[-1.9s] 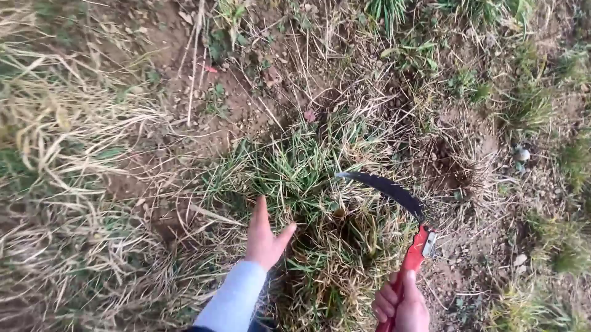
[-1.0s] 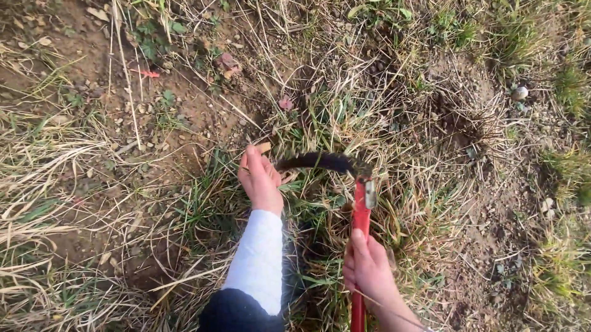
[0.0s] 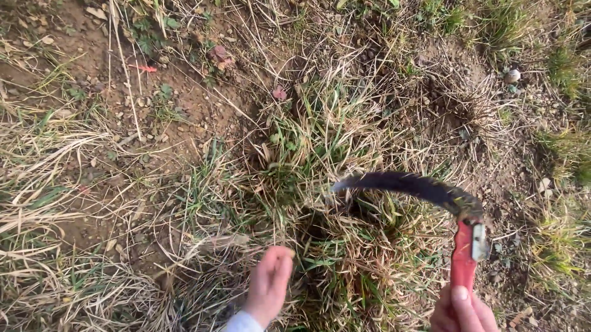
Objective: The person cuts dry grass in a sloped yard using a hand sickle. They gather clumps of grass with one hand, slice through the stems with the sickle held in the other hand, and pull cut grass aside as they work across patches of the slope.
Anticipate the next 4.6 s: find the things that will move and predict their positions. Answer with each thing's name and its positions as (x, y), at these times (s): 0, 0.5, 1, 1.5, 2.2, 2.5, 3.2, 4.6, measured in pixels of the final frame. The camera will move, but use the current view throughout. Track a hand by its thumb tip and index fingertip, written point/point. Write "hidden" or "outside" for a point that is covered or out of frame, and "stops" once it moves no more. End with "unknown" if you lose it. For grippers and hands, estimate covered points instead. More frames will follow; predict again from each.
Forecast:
red-handled sickle: (465, 234) (409, 177) (352, 192) (347, 193) (504, 263) (550, 297) (452, 251) hidden
left hand: (288, 256)/(296, 258) (277, 209)/(279, 195) (292, 156)/(265, 137) (318, 150)/(305, 108) (367, 160)/(363, 135) (440, 246)/(400, 176) (433, 227)/(441, 175) (336, 285)/(339, 287)
right hand: (455, 290)/(450, 307) (400, 192)/(392, 209) (350, 202)/(347, 220) (343, 214)/(345, 232) (495, 324)/outside (520, 322)/outside (440, 283)/(442, 304) unknown

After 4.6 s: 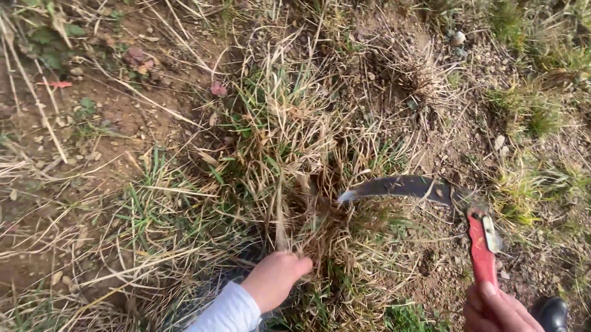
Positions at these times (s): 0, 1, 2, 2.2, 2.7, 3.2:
red-handled sickle: hidden (224, 169) (78, 308) outside outside outside
left hand: (298, 279)/(302, 280) outside outside outside outside outside

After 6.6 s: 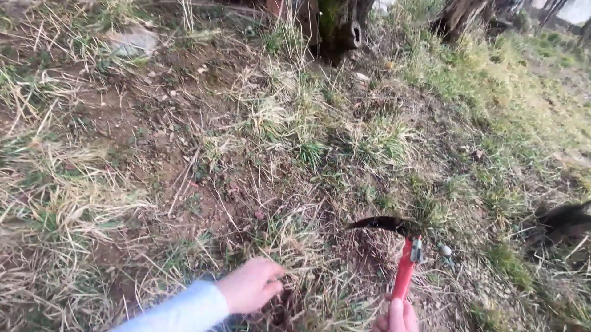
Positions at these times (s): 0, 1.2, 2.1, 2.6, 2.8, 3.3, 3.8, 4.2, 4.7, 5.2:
red-handled sickle: (409, 251) (389, 281) (334, 298) (401, 299) (420, 302) outside outside outside (377, 321) (316, 318)
small tuft of dry grass: hidden hidden (296, 262) (314, 267) (314, 266) hidden hidden hidden hidden hidden
handful of dry grass: hidden hidden hidden hidden hidden hidden (321, 300) (302, 294) (197, 292) hidden
left hand: (283, 288)/(287, 275) (307, 275)/(307, 263) (297, 269)/(301, 247) (313, 269)/(314, 256) (315, 273)/(313, 266) outside/(318, 297) (325, 318)/(327, 293) (303, 307)/(303, 291) (201, 306)/(190, 300) (264, 288)/(255, 243)
right hand: (397, 300)/(380, 297) (379, 314)/(373, 326) (331, 320)/outside outside (421, 326)/outside outside outside outside outside outside

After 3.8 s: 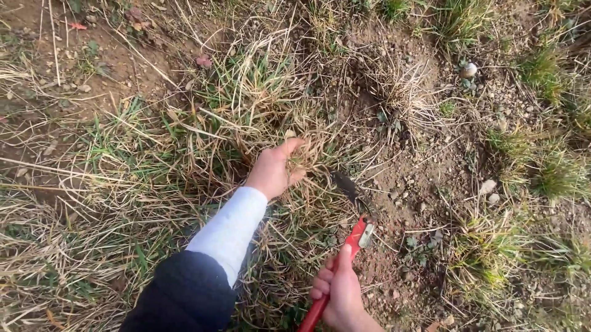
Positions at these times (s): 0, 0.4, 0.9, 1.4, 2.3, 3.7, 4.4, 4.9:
red-handled sickle: (357, 233) (392, 219) (371, 172) (291, 178) (255, 168) (297, 149) (283, 164) (346, 189)
handful of dry grass: (297, 155) (271, 152) (122, 174) hidden hidden hidden hidden hidden
left hand: (304, 175)/(305, 145) (274, 167)/(272, 148) (135, 189)/(116, 185) (220, 152)/(186, 94) (198, 140)/(177, 100) (227, 213)/(230, 217) (236, 218)/(240, 217) (220, 270)/(225, 261)
right hand: (347, 245)/(332, 268) (377, 225)/(360, 239) (355, 195)/(336, 220) (279, 214)/(275, 233) (245, 183)/(244, 200) (310, 170)/(322, 183) (295, 174)/(315, 181) unknown

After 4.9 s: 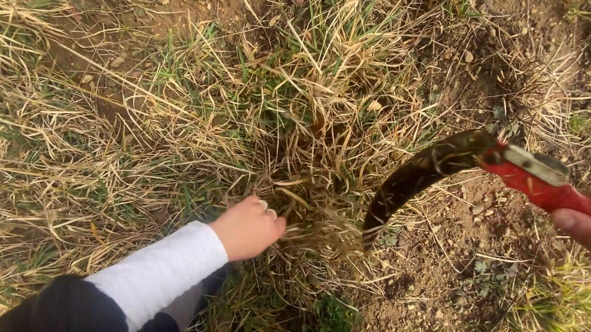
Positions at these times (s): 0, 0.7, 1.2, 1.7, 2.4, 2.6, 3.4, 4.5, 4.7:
red-handled sickle: (442, 193) (553, 273) (475, 249) (429, 230) (568, 266) (572, 261) (518, 215) (496, 274) (545, 330)
clump of brown grass stems: hidden (343, 220) (336, 214) (318, 221) hidden hidden hidden hidden hidden
left hand: (265, 237)/(272, 228) (347, 258)/(310, 216) (326, 225)/(333, 225) (313, 214)/(323, 212) (401, 247)/(433, 225) (430, 207)/(454, 178) (432, 188)/(431, 156) (424, 204)/(422, 204) (395, 279)/(388, 270)

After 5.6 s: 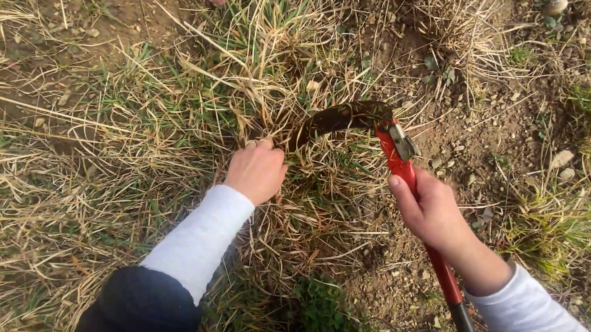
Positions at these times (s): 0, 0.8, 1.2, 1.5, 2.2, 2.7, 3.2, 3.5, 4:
red-handled sickle: (392, 148) (492, 173) (555, 137) outside outside (461, 17) (397, 47) (355, 44) (365, 47)
left hand: (286, 169)/(280, 163) (275, 188)/(281, 194) (254, 282)/(245, 270) (251, 241)/(252, 236) (222, 67)/(226, 56) outside (282, 4)/outside (269, 0)/outside (276, 12)/outside
right hand: (391, 185)/(397, 197) (501, 223)/(494, 190) (548, 188)/(549, 219) outside outside (434, 51)/(412, 66) (372, 72)/(357, 80) (335, 66)/(323, 72) (349, 72)/(344, 85)

